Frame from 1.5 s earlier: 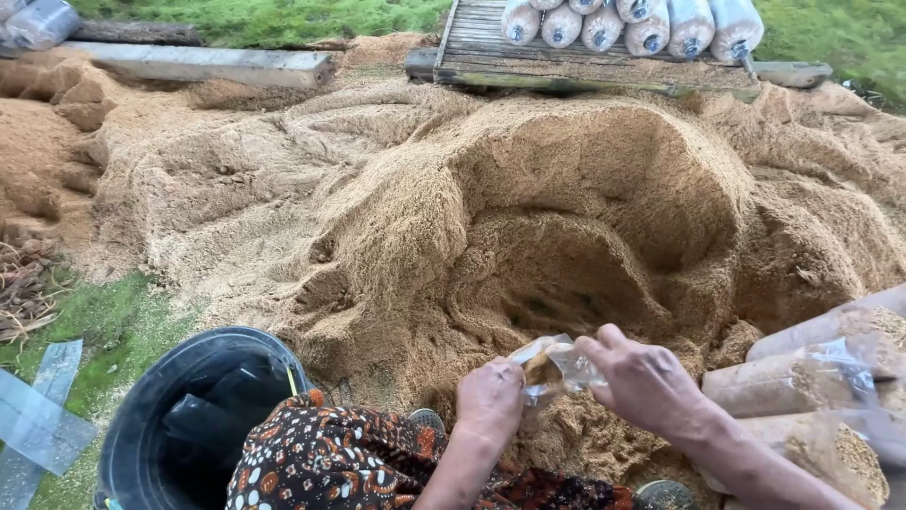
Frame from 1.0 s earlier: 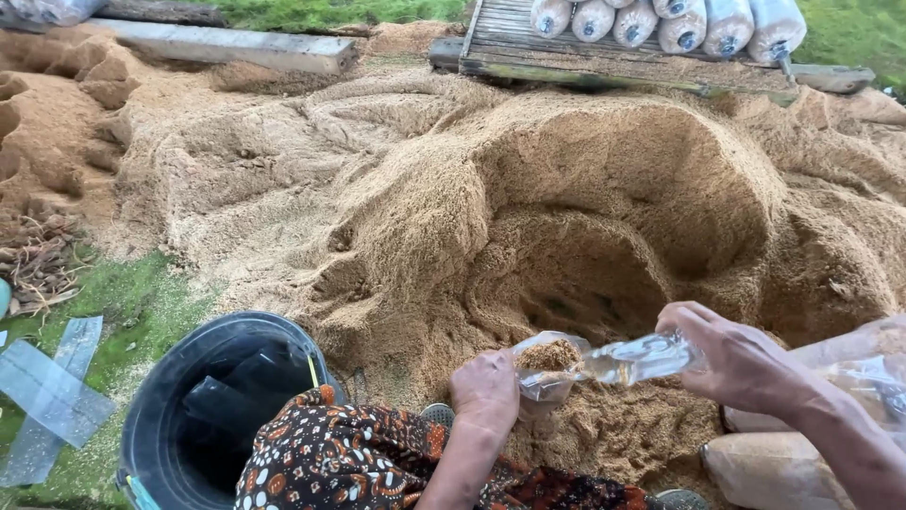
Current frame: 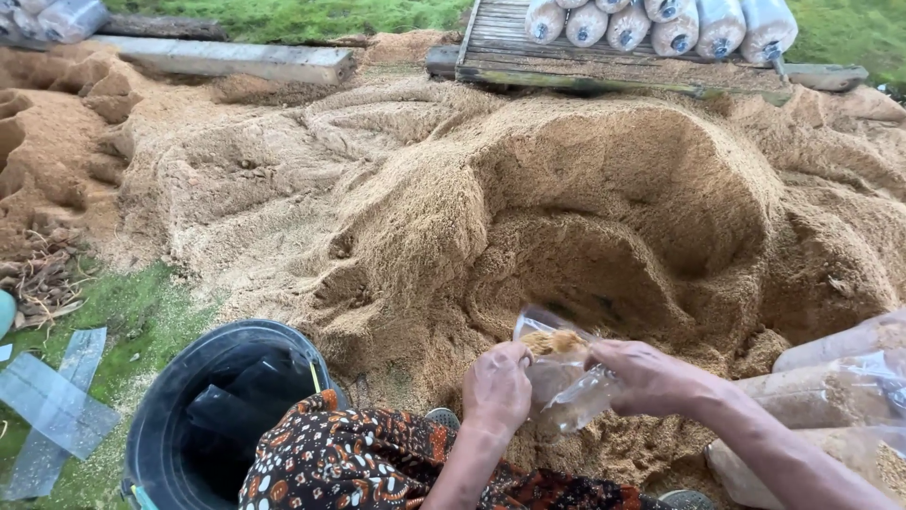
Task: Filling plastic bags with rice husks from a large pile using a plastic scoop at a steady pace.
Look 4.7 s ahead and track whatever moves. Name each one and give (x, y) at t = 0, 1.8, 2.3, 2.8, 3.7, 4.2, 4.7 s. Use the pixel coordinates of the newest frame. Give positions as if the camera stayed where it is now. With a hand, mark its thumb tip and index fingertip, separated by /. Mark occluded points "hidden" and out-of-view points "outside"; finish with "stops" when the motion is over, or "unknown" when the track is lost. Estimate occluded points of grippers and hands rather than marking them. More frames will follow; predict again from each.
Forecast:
clear plastic scoop: (582, 398) (683, 341) (651, 288) (639, 277) (628, 378) (601, 368) (617, 351)
clear plastic bag of rice husks: (553, 357) (562, 387) (569, 377) (577, 366) (568, 388) (573, 383) (578, 381)
left hand: (517, 356)/(530, 372) (529, 374)/(524, 360) unknown
right hand: (623, 395)/(592, 370) (694, 362)/(701, 360) (653, 303)/(665, 291) (646, 305)/(656, 290) (672, 405)/(653, 373) (640, 370)/(625, 340) (664, 343)/(641, 322)

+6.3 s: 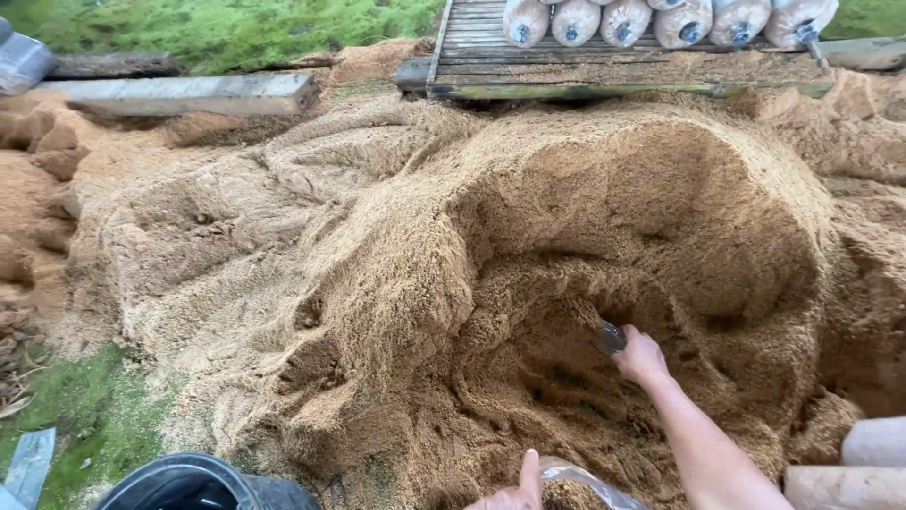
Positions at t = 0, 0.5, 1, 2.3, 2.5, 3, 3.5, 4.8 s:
clear plastic scoop: (607, 336) (601, 352) (665, 409) outside outside outside outside (641, 372)
right hand: (615, 357)/(624, 336) (612, 388)/(613, 357) (710, 463)/(682, 416) outside outside outside outside (664, 402)/(668, 371)

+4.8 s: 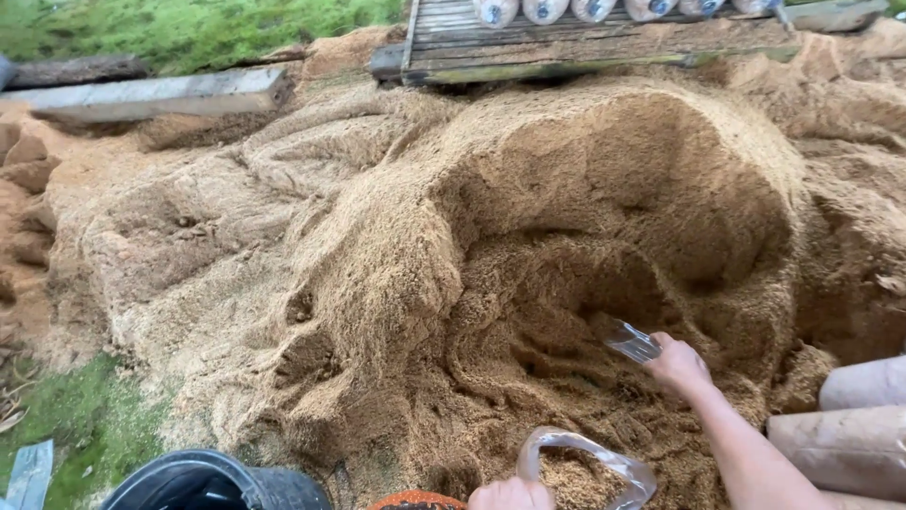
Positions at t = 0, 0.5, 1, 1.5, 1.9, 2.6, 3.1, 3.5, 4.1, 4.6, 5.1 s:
clear plastic scoop: (628, 340) (563, 319) (590, 331) (663, 417) (648, 496) outside outside outside outside outside outside
clear plastic bag of rice husks: (583, 475) (589, 479) (597, 483) outside outside outside outside outside outside (612, 483) (601, 470)
right hand: (652, 365)/(654, 337) (565, 336)/(574, 313) (608, 370)/(597, 329) (710, 467)/(670, 410) outside/(670, 454) outside/(586, 490) outside/(587, 487) outside/(601, 500) outside/(641, 473) outside/(725, 498) outside/(742, 481)

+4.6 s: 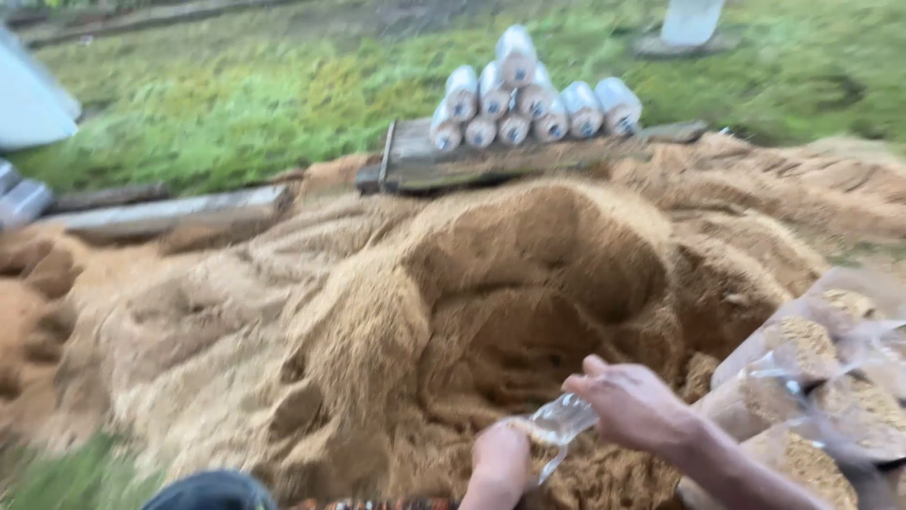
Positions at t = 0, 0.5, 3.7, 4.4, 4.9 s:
clear plastic scoop: (562, 418) (570, 416) (573, 408) (575, 400) (587, 393)
right hand: (605, 407)/(579, 398) (618, 404)/(591, 391) (625, 404)/(590, 382) (619, 404)/(596, 379) (637, 413)/(612, 379)

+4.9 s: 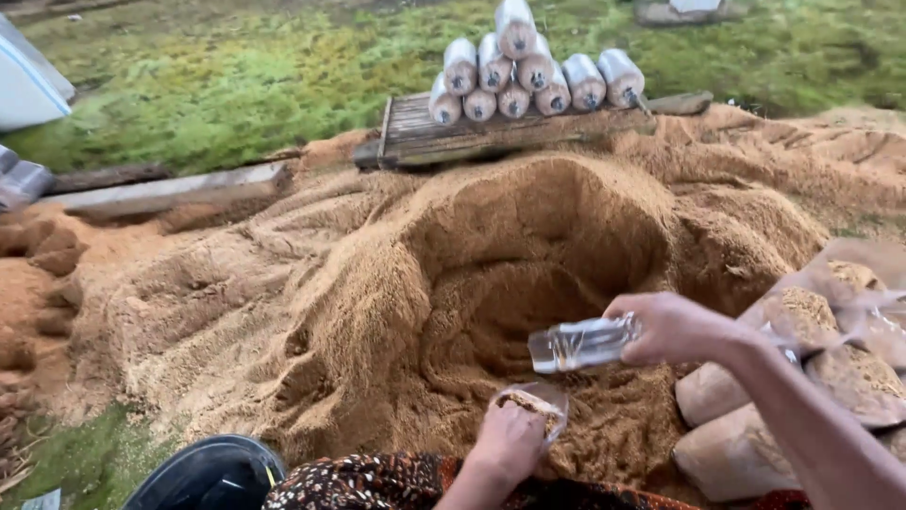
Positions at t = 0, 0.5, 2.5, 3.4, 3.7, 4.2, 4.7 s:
clear plastic scoop: (582, 343) (594, 353) (554, 306) (548, 416) (531, 415) (527, 422) (540, 398)
clear plastic bag of rice husks: (535, 414) (522, 417) (529, 418) (511, 443) (511, 443) (513, 439) (523, 430)
left hand: (554, 443)/(531, 441) (503, 451)/(498, 445) (494, 418)/(493, 411) (474, 430)/(488, 393) (478, 432)/(492, 395) (485, 433)/(490, 406) (486, 440)/(493, 408)
right hand: (628, 359)/(606, 330) (626, 386)/(618, 371) (569, 332)/(563, 307) (598, 433)/(564, 396) (568, 420)/(552, 392) (561, 420)/(538, 398) (578, 396)/(556, 378)

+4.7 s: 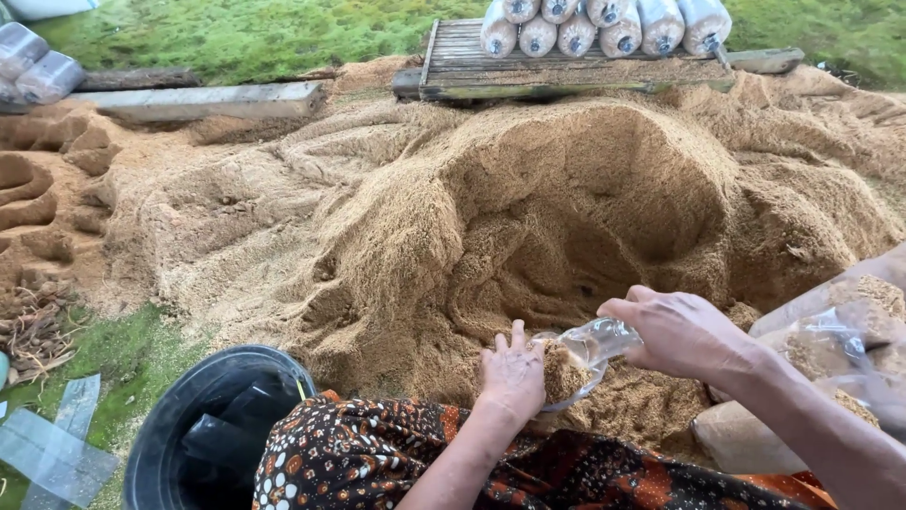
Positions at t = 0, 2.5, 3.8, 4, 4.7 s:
clear plastic scoop: (597, 341) (581, 270) (616, 349) (611, 352) (603, 349)
right hand: (640, 343)/(616, 325) (587, 291)/(591, 281) (646, 369)/(635, 330) (644, 366)/(627, 327) (648, 352)/(628, 314)

